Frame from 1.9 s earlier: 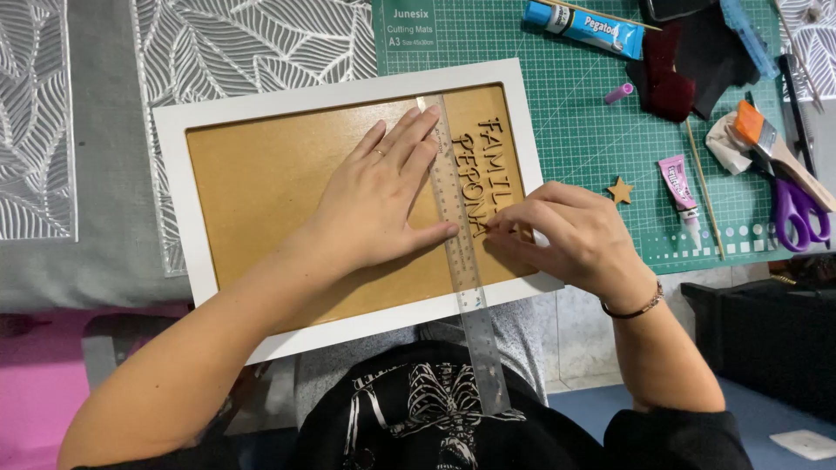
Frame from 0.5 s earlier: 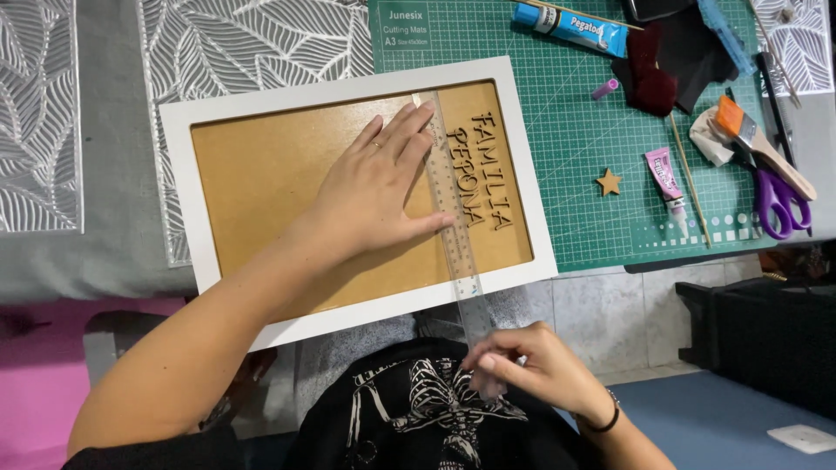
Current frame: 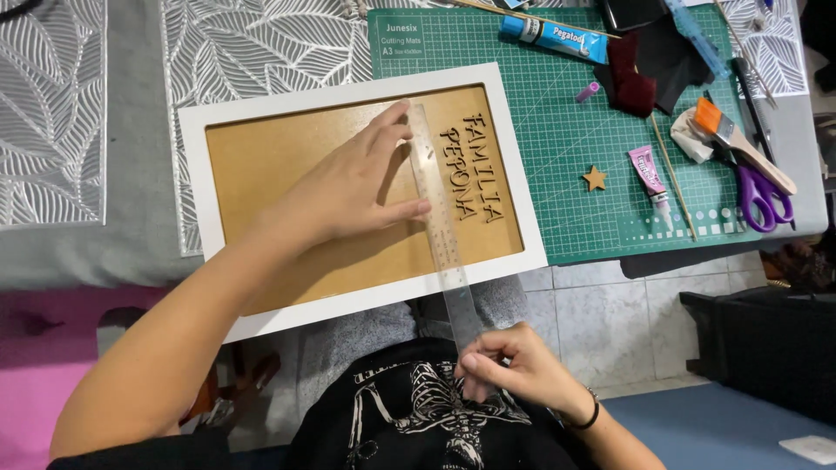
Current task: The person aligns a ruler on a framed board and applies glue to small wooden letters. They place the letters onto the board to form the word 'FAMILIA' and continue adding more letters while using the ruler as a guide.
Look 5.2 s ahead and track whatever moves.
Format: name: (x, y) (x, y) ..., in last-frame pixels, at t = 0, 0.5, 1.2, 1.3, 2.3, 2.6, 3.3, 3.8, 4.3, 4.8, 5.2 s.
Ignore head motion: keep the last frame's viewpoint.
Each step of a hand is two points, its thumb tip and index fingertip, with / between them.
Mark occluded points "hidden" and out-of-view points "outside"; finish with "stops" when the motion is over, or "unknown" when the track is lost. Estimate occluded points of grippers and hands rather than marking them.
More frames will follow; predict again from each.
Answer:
long clear plastic ruler: (445, 248) (392, 229) (433, 226) (436, 224) (254, 211) (374, 162) (412, 118) (419, 128) (421, 123) stops
left hand: (432, 212)/(413, 142) (392, 282)/(410, 262) (424, 290)/(444, 270) (423, 289)/(443, 276) (367, 263)/(315, 247) (376, 253)/(349, 237) (425, 140)/(411, 168) (435, 152)/(414, 176) (433, 161)/(415, 177) (441, 173)/(399, 130) (440, 196)/(425, 126)
right hand: (462, 362)/(459, 377) (410, 389)/(405, 394) (412, 380)/(408, 383) (415, 391)/(407, 378) (489, 281)/(485, 270) (479, 297)/(463, 282) (486, 325)/(470, 319) (515, 285)/(511, 281) (504, 256)/(502, 254) (492, 264)/(495, 260) (467, 274)/(460, 253)

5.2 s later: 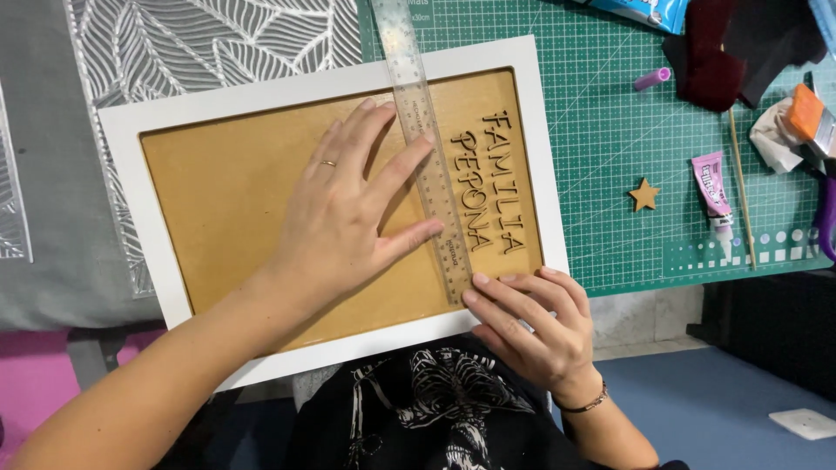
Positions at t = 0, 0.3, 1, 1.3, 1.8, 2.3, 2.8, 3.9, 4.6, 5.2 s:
left hand: (445, 227)/(428, 136) (446, 226)/(434, 142) (446, 237)/(433, 147) (447, 240)/(435, 145) (445, 246)/(428, 151) (444, 263)/(428, 146) stops
right hand: (475, 324)/(467, 297) (477, 326)/(466, 298) (477, 328)/(466, 303) (482, 330)/(481, 298) (438, 46)/(454, 26) (413, 55)/(431, 55) (415, 53)/(440, 56) (418, 58)/(429, 55) stops

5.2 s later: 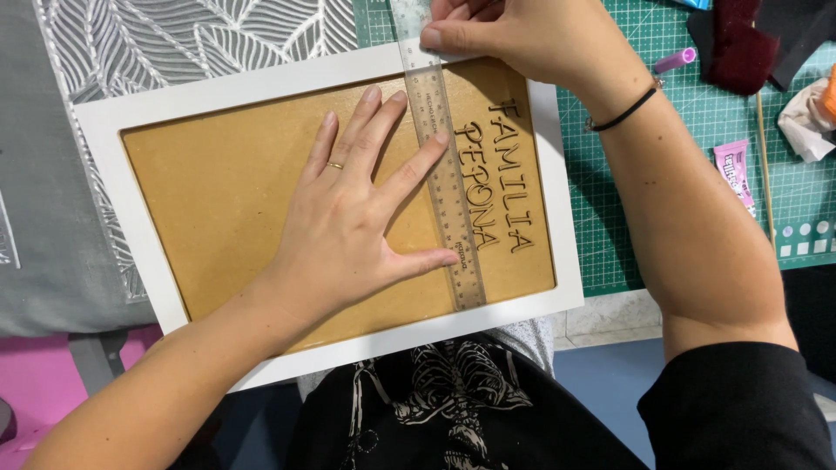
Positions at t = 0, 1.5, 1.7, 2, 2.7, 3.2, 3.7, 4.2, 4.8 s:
long clear plastic ruler: (432, 123) (271, 119) outside outside outside outside stops
short blue-tinted ruler: hidden outside outside outside outside outside (663, 135) (425, 233) (438, 213)
left hand: (457, 259)/(443, 135) (303, 116)/(340, 71) (44, 1)/outside outside outside (127, 251)/(128, 232) (470, 292)/(463, 176) (405, 194)/(393, 189) (424, 168)/(394, 166)

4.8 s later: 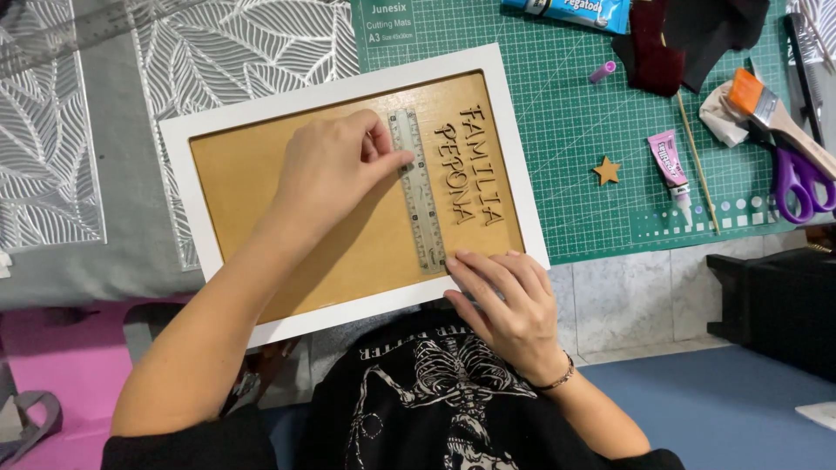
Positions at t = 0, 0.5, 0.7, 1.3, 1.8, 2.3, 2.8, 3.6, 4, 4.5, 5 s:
short blue-tinted ruler: (418, 191) (425, 190) (425, 190) (430, 192) stops
left hand: (405, 157)/(382, 155) (431, 247)/(412, 127) (432, 248)/(414, 128) (439, 253)/(410, 118) (444, 251)/(415, 118) stops

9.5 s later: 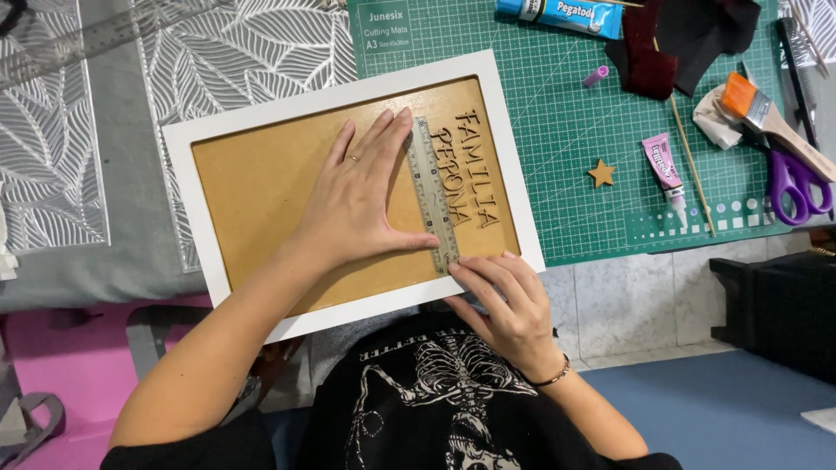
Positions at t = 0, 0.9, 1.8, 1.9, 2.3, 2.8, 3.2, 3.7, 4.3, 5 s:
left hand: (444, 254)/(412, 122) (444, 254)/(412, 121) (191, 263)/(127, 195) (173, 275)/(148, 211) (118, 250)/(131, 185) (413, 231)/(389, 129) (435, 229)/(425, 131) (436, 233)/(425, 135) stops
right hand: (446, 292)/(449, 267) (446, 292)/(449, 266) (477, 289)/(534, 228) (477, 290)/(536, 227) (468, 296)/(539, 235) (449, 309)/(473, 265) (446, 299)/(450, 272) stops

